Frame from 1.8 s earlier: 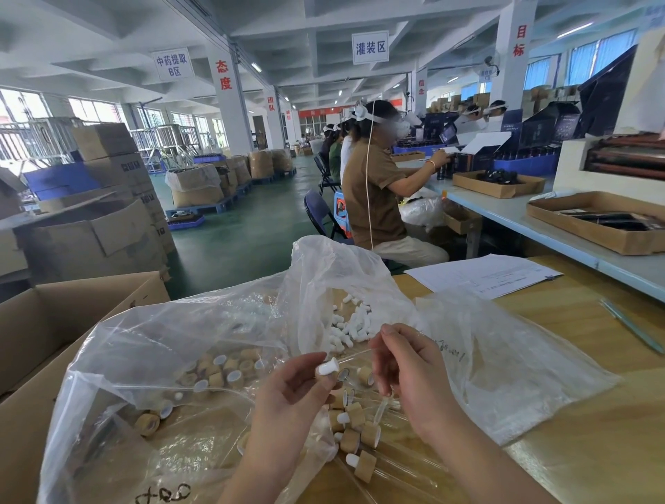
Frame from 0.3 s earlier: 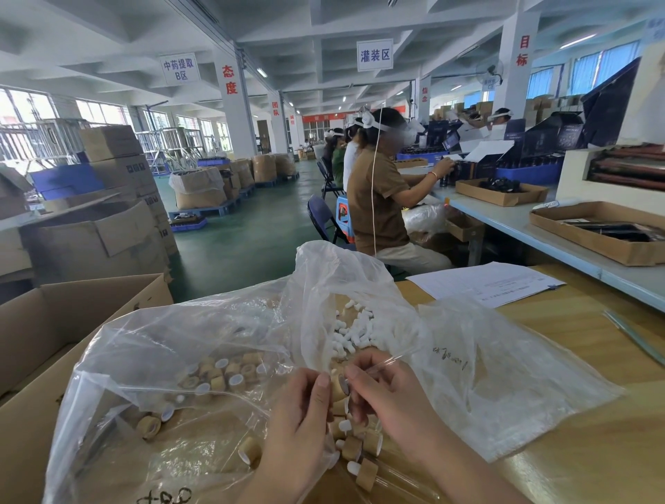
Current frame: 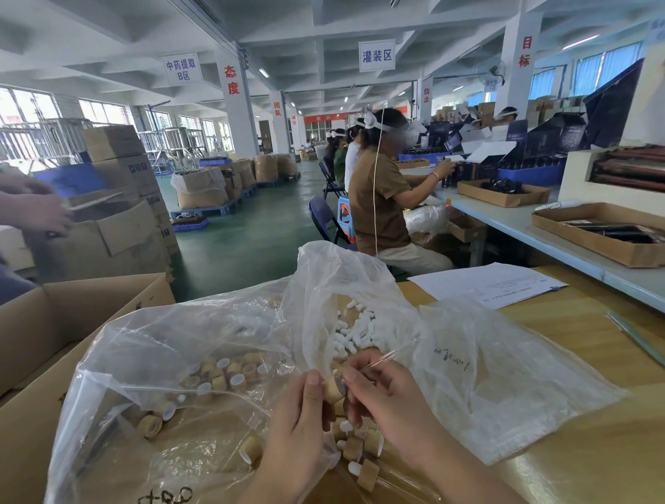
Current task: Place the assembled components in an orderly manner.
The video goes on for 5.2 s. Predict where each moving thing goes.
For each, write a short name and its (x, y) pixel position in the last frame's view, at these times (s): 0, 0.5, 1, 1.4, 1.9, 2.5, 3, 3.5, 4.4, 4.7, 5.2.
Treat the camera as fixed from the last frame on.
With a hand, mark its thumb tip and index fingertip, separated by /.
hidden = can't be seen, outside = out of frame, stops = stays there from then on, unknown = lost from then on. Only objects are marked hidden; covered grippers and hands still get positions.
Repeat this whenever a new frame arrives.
clear glass pipette: (382, 357) (379, 370) (384, 368) (391, 363) (363, 367) hidden hidden hidden hidden hidden hidden
tan dropper collar: (332, 390) (339, 387) (342, 391) (340, 393) (326, 386) (340, 407) (349, 407) (341, 399) hidden hidden (346, 377)
left hand: (319, 372)/(330, 404) (321, 370)/(355, 392) (329, 373)/(350, 399) (328, 377)/(352, 402) (306, 371)/(314, 405) (329, 376)/(331, 423) (333, 384)/(335, 427) (326, 369)/(334, 416) (329, 381)/(329, 425) (333, 385)/(331, 427) (333, 381)/(325, 422)
right hand: (342, 372)/(344, 380) (321, 395)/(322, 383) (333, 375)/(332, 391) (333, 374)/(335, 393) (352, 359)/(351, 355) (316, 420)/(335, 415) (328, 413)/(346, 421) (321, 400)/(327, 411) (326, 394)/(340, 427) (328, 399)/(347, 432) (345, 375)/(346, 403)

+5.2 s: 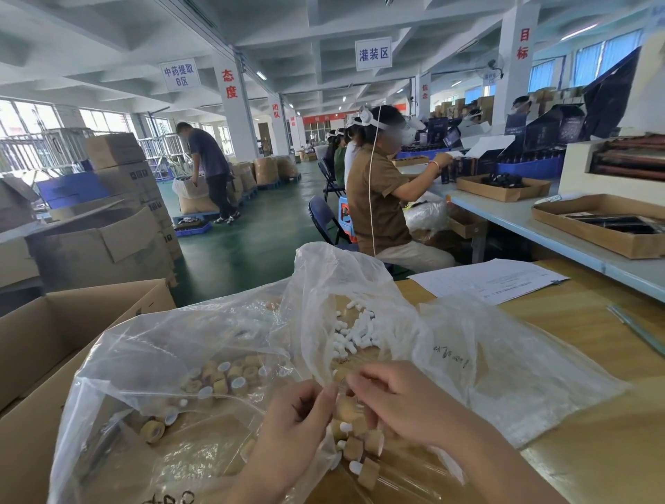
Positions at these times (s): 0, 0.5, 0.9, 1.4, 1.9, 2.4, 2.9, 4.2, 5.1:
clear glass pipette: hidden hidden hidden hidden hidden (287, 374) (289, 373) (299, 372) (312, 375)
tan dropper collar: (248, 450) (248, 450) (248, 450) hidden hidden hidden hidden (298, 433) (310, 449)
left hand: (330, 381)/(323, 423) (277, 370)/(285, 393) (238, 407)/(242, 413) (245, 404)/(230, 375) (260, 389)/(267, 395) (278, 378)/(285, 404) (281, 377)/(284, 402) (279, 359)/(310, 381) (307, 372)/(331, 387)
right hand: (342, 375)/(344, 403) (388, 348)/(413, 380) (423, 318)/(423, 344) (460, 362)/(463, 360) (462, 370)/(466, 380) (455, 355)/(465, 378) (496, 335)/(495, 360) (357, 329)/(361, 347) (364, 318)/(368, 349)

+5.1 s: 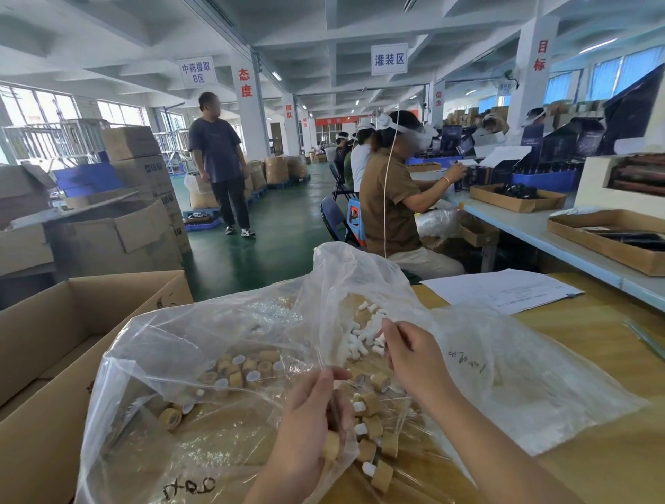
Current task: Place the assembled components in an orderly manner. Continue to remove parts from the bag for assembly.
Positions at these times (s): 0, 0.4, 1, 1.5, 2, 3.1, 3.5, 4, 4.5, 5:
clear glass pipette: (330, 372) (353, 391) (371, 393) (369, 393) (366, 390) (356, 376) (306, 369) (307, 375) (333, 363) (359, 376)
white rubber bulb: (383, 325) (386, 352) (385, 357) (384, 358) (380, 357) (368, 346) (310, 331) (307, 335) (338, 326) (357, 349)
tan dropper collar: (329, 445) (335, 461) (339, 471) (341, 470) (342, 473) (336, 459) (311, 429) (314, 426) (378, 349) (380, 350)
left hand: (326, 370)/(349, 386) (353, 387)/(376, 403) (372, 398)/(386, 404) (371, 392)/(387, 403) (361, 392)/(386, 396) (359, 384)/(378, 397) (316, 368)/(326, 372) (306, 362)/(319, 371) (319, 365)/(335, 376) (351, 389)/(369, 386)
right hand: (383, 319)/(385, 350) (390, 332)/(375, 353) (387, 336)/(376, 366) (380, 341)/(371, 360) (378, 345)/(360, 360) (370, 345)/(350, 356) (315, 420)/(315, 384) (304, 444)/(302, 403) (362, 352)/(369, 344) (374, 354)/(364, 328)

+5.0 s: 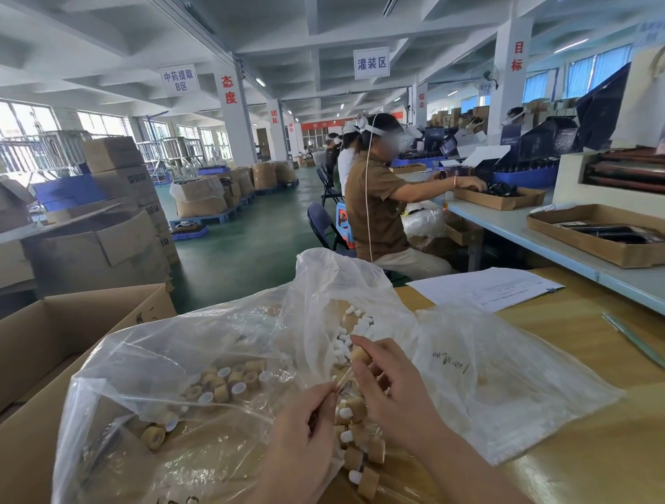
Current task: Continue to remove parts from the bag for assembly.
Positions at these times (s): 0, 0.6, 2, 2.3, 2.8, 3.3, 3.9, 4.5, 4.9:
clear glass pipette: (341, 382) (334, 406) hidden hidden hidden hidden hidden (360, 389) (348, 381)
white rubber bulb: (339, 356) (364, 384) hidden hidden hidden hidden hidden (399, 359) (393, 352)
tan dropper collar: (361, 355) (348, 388) (351, 400) (339, 416) (340, 412) hidden hidden (394, 372) (383, 361)
left hand: (334, 396)/(351, 392) (352, 421)/(340, 370) (351, 407)/(359, 386) (360, 424)/(353, 398) (355, 412)/(359, 395) (343, 404)/(349, 417) (334, 400)/(350, 427) (331, 397)/(335, 417) (322, 394)/(332, 406)
right hand: (354, 360)/(344, 334) (335, 386)/(363, 398) (341, 363)/(368, 411) (329, 378)/(344, 428) (335, 369)/(341, 420) (328, 375)/(355, 425) (326, 378)/(356, 423) (396, 332)/(404, 380) (358, 361)/(360, 355)

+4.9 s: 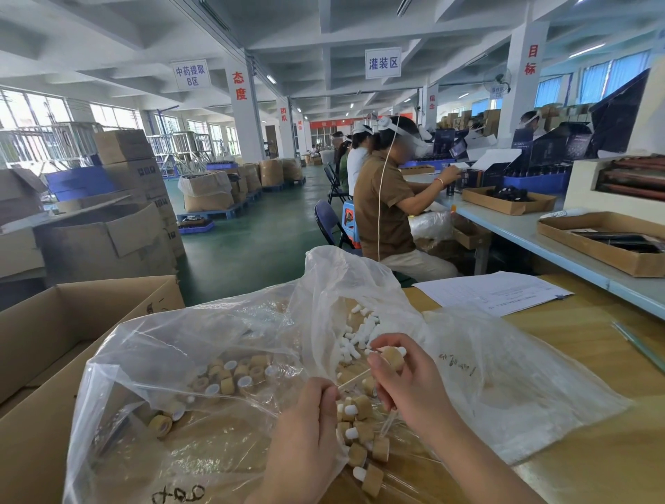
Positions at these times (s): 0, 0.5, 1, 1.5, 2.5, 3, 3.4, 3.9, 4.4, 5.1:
clear glass pipette: (354, 378) (360, 386) (364, 392) (396, 367) (397, 404) (397, 404) (397, 404) hidden hidden hidden
white rubber bulb: (401, 351) (469, 327) (394, 358) (389, 325) (357, 403) stops
tan dropper collar: (391, 360) (455, 333) (389, 368) (392, 335) (369, 404) stops
clear glass pipette: hidden hidden hidden hidden hidden hidden hidden (226, 385) (239, 380) (369, 417)
left hand: (330, 390)/(340, 402) (258, 388)/(258, 382) (247, 410)/(238, 382) (215, 410)/(196, 399) (218, 404)/(217, 395) (231, 403)/(230, 398) (223, 393)/(217, 399) (252, 370)/(262, 399) (264, 370)/(281, 379) (382, 425)/(359, 434)
right hand: (367, 358)/(368, 353) (432, 324)/(458, 299) (366, 370)/(378, 314) (383, 349)/(379, 330) (488, 357)/(482, 349) (454, 366)/(459, 374) (464, 350)/(465, 352) (393, 330)/(396, 342) (366, 345)/(369, 343) (376, 340)/(387, 355)

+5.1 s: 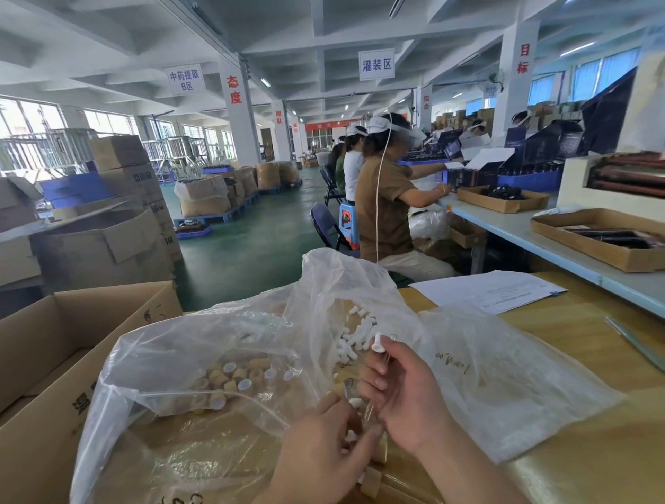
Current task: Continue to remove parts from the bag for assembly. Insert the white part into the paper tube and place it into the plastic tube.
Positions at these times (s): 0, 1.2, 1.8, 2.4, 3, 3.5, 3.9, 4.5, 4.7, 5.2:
clear glass pipette: (366, 416) (359, 377) (362, 382) (364, 379) (359, 376) (357, 375) (355, 374) (355, 372) (356, 370) (362, 374)
white rubber bulb: (378, 344) (388, 336) (386, 340) (390, 335) stops
left hand: (378, 424)/(357, 434) (348, 400)/(333, 431) (357, 409)/(340, 439) (353, 410)/(346, 435) (351, 397)/(338, 429) (345, 396)/(334, 426) (342, 397)/(332, 428) (340, 398)/(335, 430) (342, 393)/(340, 431) (350, 398)/(337, 430)
right hand: (371, 340)/(382, 355) (384, 338)/(378, 341) (383, 339)/(376, 347) (382, 339)/(379, 343) (383, 339)/(370, 335) (383, 339)/(371, 337) (380, 337)/(367, 336) (380, 336)/(365, 336) (380, 333)/(365, 335) (383, 329)/(368, 336)

